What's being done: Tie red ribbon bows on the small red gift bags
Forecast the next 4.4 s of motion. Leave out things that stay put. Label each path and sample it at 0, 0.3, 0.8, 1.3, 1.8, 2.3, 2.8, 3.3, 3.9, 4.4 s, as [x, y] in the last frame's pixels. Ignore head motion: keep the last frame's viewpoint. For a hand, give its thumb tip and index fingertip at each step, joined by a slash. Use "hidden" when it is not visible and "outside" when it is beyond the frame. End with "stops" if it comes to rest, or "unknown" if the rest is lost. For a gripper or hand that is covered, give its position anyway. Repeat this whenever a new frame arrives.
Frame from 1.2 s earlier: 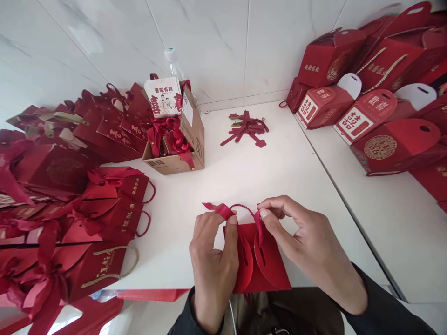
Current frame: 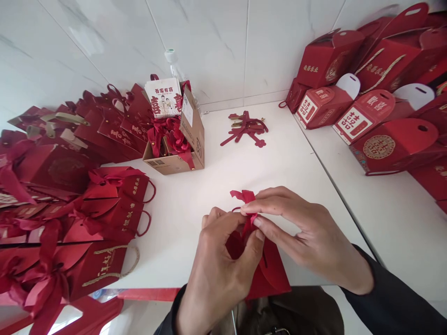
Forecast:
small red gift bag: [262, 264] [259, 262] [256, 256] [260, 260] [257, 259] [257, 258] [251, 254] [250, 250] [249, 251] [256, 253]
red satin ribbon: [248, 214] [242, 215] [244, 229] [250, 233] [252, 232] [250, 229] [246, 241] [245, 239] [245, 239] [250, 231]
left hand: [255, 229]/[257, 246] [247, 220]/[248, 255] [250, 235]/[245, 244] [240, 231]/[251, 235] [240, 234]/[248, 236] [241, 236]/[249, 235] [215, 245]/[223, 249] [204, 243]/[213, 250] [212, 237]/[214, 241] [235, 227]/[241, 226]
right hand: [258, 217]/[241, 211] [260, 217]/[245, 201] [263, 228]/[257, 235] [255, 224]/[251, 234] [260, 223]/[250, 218] [269, 212]/[273, 224] [288, 215]/[291, 222] [286, 216]/[289, 221] [287, 213]/[287, 219] [286, 210]/[281, 211]

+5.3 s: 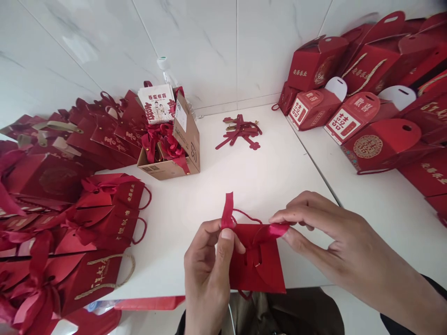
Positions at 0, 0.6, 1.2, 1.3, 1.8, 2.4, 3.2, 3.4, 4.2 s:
small red gift bag: [257, 258] [259, 261] [275, 265] [273, 264] [270, 264] [275, 265] [275, 265] [275, 264] [270, 258]
red satin ribbon: [251, 238] [252, 243] [259, 229] [261, 232] [258, 243] [264, 244] [266, 247] [269, 249] [266, 244]
left hand: [229, 224]/[233, 233] [211, 228]/[212, 230] [252, 226]/[244, 207] [250, 225]/[244, 210] [239, 232]/[251, 229] [246, 237]/[256, 230] [249, 238]/[260, 233] [250, 238]/[260, 233] [224, 232]/[235, 233]
right hand: [280, 227]/[270, 226] [287, 225]/[278, 228] [290, 246]/[266, 213] [292, 237]/[273, 209] [278, 249]/[268, 256] [282, 246]/[279, 257] [289, 250]/[285, 261] [292, 255]/[293, 266] [296, 238]/[293, 243]

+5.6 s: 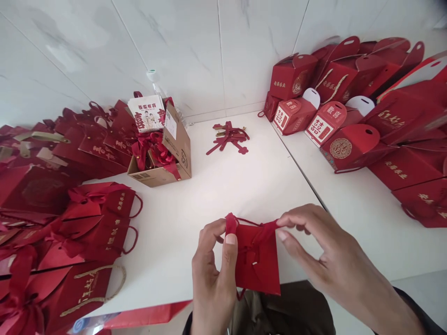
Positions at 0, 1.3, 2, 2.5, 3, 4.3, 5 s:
left hand: [231, 232]/[236, 226] [231, 247]/[229, 239] [242, 251]/[252, 241] [246, 252]/[251, 242] [243, 249]/[249, 251] [224, 246]/[226, 244] [222, 239]/[215, 231]
right hand: [281, 232]/[278, 229] [261, 248]/[257, 257] [265, 245]/[262, 252] [273, 244]/[272, 253] [279, 239]/[267, 228] [282, 233]/[282, 235] [285, 230]/[281, 229]

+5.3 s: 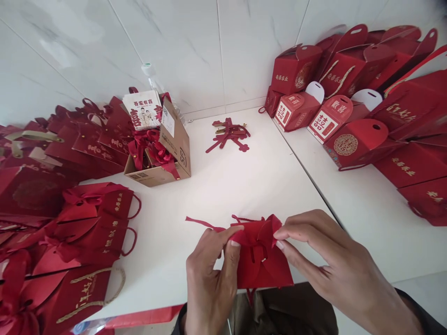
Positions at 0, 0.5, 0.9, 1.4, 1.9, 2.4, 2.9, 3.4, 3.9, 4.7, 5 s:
small red gift bag: [261, 255] [258, 257] [261, 257] [264, 261] [266, 263] [268, 272] [269, 275] [268, 272] [270, 274] [266, 271] [266, 270]
red satin ribbon: [256, 238] [253, 242] [253, 234] [254, 238] [257, 240] [259, 241] [260, 241] [260, 242] [260, 247] [262, 252] [259, 254]
left hand: [235, 237]/[245, 231] [248, 243]/[260, 250] [243, 241]/[256, 235] [251, 236]/[258, 230] [255, 239]/[264, 230] [259, 245]/[272, 236] [261, 237]/[269, 264] [253, 233]/[261, 261] [259, 236]/[271, 242] [246, 252]/[262, 252] [241, 254]/[253, 249]
right hand: [287, 236]/[278, 237] [265, 250]/[255, 248] [269, 238]/[258, 235] [273, 246]/[264, 246] [271, 236]/[262, 240] [269, 240]/[262, 243] [270, 236]/[257, 232] [277, 244]/[265, 228] [271, 249]/[267, 257] [269, 252]/[261, 246] [266, 250]/[252, 254]

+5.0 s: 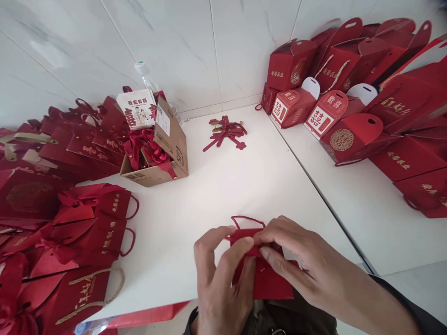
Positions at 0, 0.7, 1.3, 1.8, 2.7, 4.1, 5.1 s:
small red gift bag: [263, 266] [262, 264] [261, 257] [260, 257] [262, 253] stops
red satin ribbon: [256, 250] [254, 245] [257, 248] [255, 248] [260, 247] stops
left hand: [238, 251]/[249, 246] [235, 252]/[241, 253] [232, 259]/[236, 253] [228, 254]/[238, 261] [248, 279]/[265, 291] [242, 293]/[249, 303] [233, 259]/[242, 266]
right hand: [262, 246]/[248, 250] [271, 238]/[265, 247] [281, 229]/[278, 232] [280, 229]/[278, 233] [280, 247]/[264, 244] [271, 207]/[270, 213] [275, 223]/[274, 230]

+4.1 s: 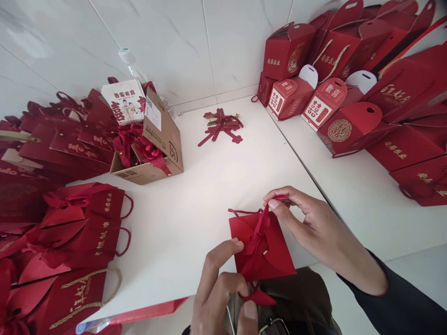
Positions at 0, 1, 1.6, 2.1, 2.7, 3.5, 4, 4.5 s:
left hand: [240, 290]/[248, 300] [231, 256]/[240, 262] [238, 260]/[234, 250] [240, 284]/[266, 277] [242, 279]/[257, 283] [236, 269]/[247, 260] [232, 262]/[244, 263] [232, 261]/[241, 267]
right hand: [268, 201]/[267, 208] [273, 218]/[272, 225] [263, 211]/[256, 198] [257, 212]/[252, 212] [261, 215]/[267, 225] [266, 217]/[265, 220] [265, 215]/[267, 226] [265, 214]/[264, 224]

